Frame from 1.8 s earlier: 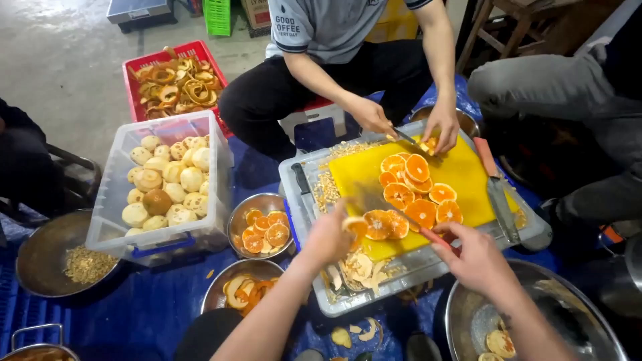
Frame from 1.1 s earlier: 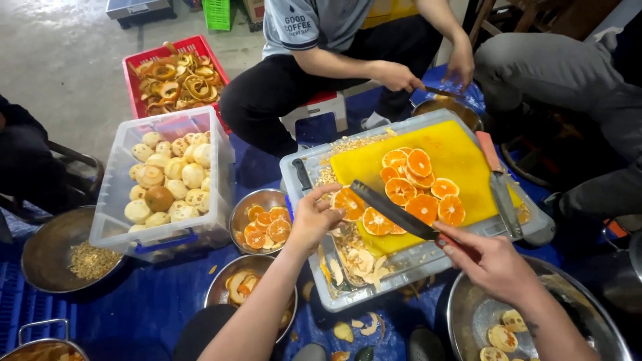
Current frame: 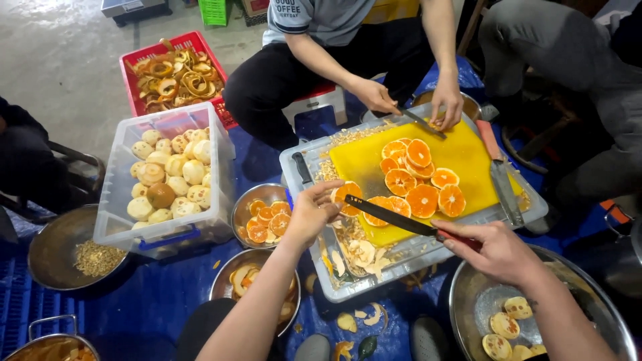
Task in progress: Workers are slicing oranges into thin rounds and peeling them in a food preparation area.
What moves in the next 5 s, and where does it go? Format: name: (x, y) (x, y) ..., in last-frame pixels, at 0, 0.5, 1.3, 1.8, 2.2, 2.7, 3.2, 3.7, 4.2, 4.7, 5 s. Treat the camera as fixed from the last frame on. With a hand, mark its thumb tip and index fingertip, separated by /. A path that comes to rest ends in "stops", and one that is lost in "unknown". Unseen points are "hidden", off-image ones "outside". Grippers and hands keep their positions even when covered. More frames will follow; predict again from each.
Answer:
knife with red riveted handle: (413, 226) (416, 226) (412, 230) (415, 220) (427, 209) (415, 217) (414, 222) (417, 216) (415, 216) (414, 220) (411, 227)
left hand: (340, 205)/(345, 183) (340, 203)/(345, 187) (342, 208)/(344, 187) (348, 200)/(337, 183) (336, 190)/(334, 183) (343, 202)/(338, 186) (345, 203)/(342, 192) (343, 206)/(340, 182) (343, 195)/(336, 186) (344, 189)/(340, 188) (341, 195)/(339, 190)
right hand: (449, 243)/(434, 222) (447, 242)/(433, 222) (440, 241)/(428, 225) (445, 230)/(436, 213) (453, 221)/(446, 205) (446, 227)/(438, 214) (447, 234)/(436, 220) (449, 227)/(440, 215) (443, 227)/(435, 214) (440, 231)/(429, 216) (443, 239)/(431, 222)

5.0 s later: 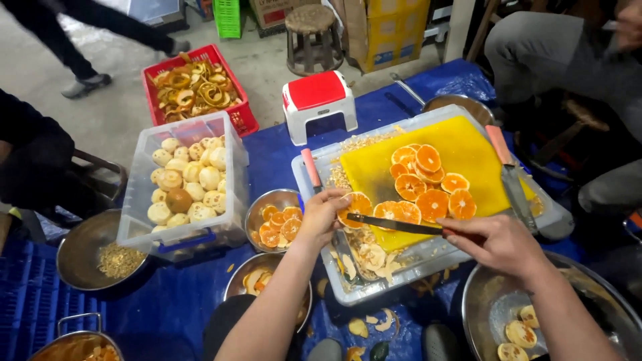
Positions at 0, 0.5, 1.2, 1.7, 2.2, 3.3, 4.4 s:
knife with red riveted handle: (419, 229) (423, 223) (421, 223) (425, 222) (424, 229) (439, 256) (410, 237)
orange slice: (388, 215) (388, 215) (388, 215) (388, 215) (388, 215) (388, 215) (350, 200)
left hand: (350, 198)/(348, 193) (348, 197)/(343, 189) (352, 197)/(348, 194) (348, 200)/(347, 190) (347, 211)/(345, 202) (342, 230)/(353, 228) (343, 198)/(337, 189)
right hand: (452, 241)/(440, 224) (450, 234)/(441, 220) (446, 234)/(440, 223) (452, 235)/(442, 219) (451, 256)/(441, 231) (479, 285)/(464, 259) (427, 247)/(437, 214)

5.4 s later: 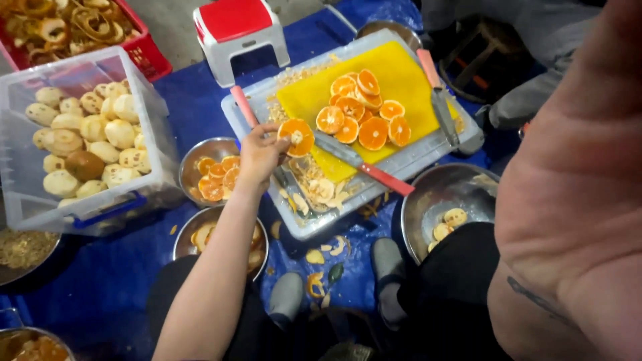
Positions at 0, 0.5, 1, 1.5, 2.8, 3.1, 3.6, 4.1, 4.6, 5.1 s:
knife with red riveted handle: (363, 165) (363, 165) (357, 162) (366, 147) (367, 148) (368, 149) (372, 142) (373, 151) stops
left hand: (286, 138)/(279, 127) (290, 139)/(278, 127) (298, 151)/(281, 116) (285, 141)/(281, 122) (282, 137)/(284, 124) (282, 138)/(285, 124) (286, 136)/(287, 120) stops
right hand: (409, 231)/(443, 104) (393, 138)/(414, 55) (391, 188)/(377, 151) (400, 162)/(392, 144) (403, 162)/(397, 143) (403, 164)/(395, 145) (408, 156)/(399, 137) (407, 165)/(397, 145) (411, 161)/(402, 141) (406, 162)/(397, 144)

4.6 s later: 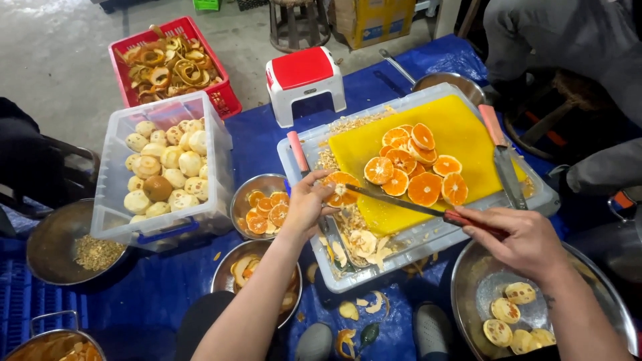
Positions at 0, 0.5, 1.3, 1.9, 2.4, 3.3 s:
knife with red riveted handle: (425, 210) (421, 211) (431, 214) (439, 211) (443, 208) (437, 213)
orange slice: (341, 190) (346, 186) (355, 182) (348, 186) (351, 188) (362, 194)
left hand: (333, 184)/(334, 173) (336, 185)/(336, 170) (346, 200)/(343, 167) (338, 191)/(334, 174) (347, 191)/(336, 177) (353, 185)/(356, 183)
right hand: (468, 232)/(458, 208) (461, 231)/(452, 210) (473, 235)/(463, 211) (481, 232)/(471, 208) (484, 230)/(476, 205) (475, 232)/(462, 216)

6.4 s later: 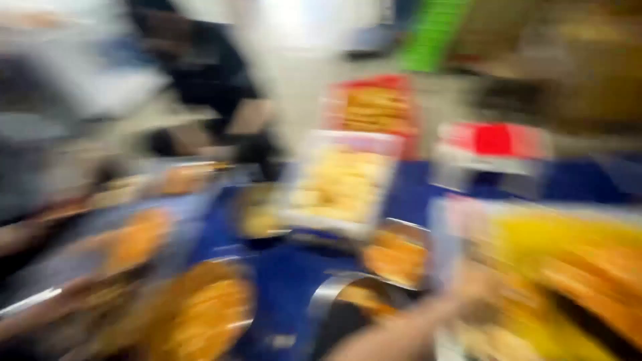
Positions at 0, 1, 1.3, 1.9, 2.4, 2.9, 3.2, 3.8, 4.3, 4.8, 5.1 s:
orange slice: outside outside outside outside (639, 304) (628, 290) (637, 293) (637, 305) (625, 318) (628, 296) (634, 292)
left hand: (330, 290)/(337, 274) outside outside (612, 321)/(617, 290) (599, 317)/(603, 279) (597, 305)/(593, 275) (604, 308)/(600, 280) (600, 314)/(607, 289) (595, 319)/(603, 304) (603, 297)/(596, 287) (596, 290)/(591, 277)

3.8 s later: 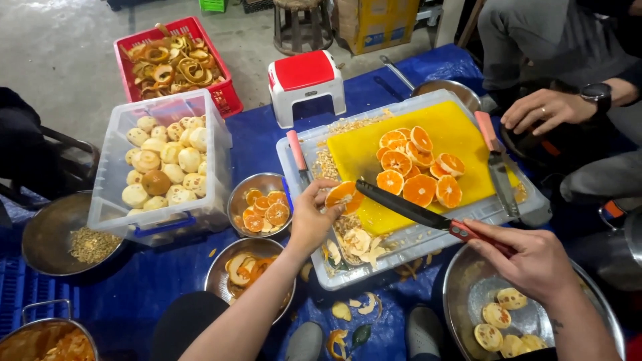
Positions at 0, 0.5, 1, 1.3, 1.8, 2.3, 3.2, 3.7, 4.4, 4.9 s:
knife with red riveted handle: (436, 220) (431, 232) (424, 223) (420, 215) (426, 217) (420, 215) (420, 226) (428, 218) (439, 221) (433, 221)
orange slice: (344, 198) (345, 207) (343, 191) (344, 188) (343, 180) (347, 184) (353, 193) (354, 196) (360, 198) (361, 195)
left hand: (342, 206)/(339, 187) (343, 210)/(344, 196) (341, 191)/(337, 186) (336, 190)/(332, 180) (331, 187)/(328, 175) (337, 185)/(336, 180) (337, 195)/(339, 185) (344, 191)/(343, 185) (349, 193)/(348, 185) (349, 192)/(349, 183)
right hand: (474, 248)/(467, 222) (467, 248)/(457, 233) (463, 246)/(458, 223) (457, 237)/(452, 214) (463, 240)/(458, 217) (457, 238)/(452, 216) (461, 246)/(455, 223) (468, 244)/(464, 219) (477, 247)/(474, 221) (471, 247)/(467, 223)

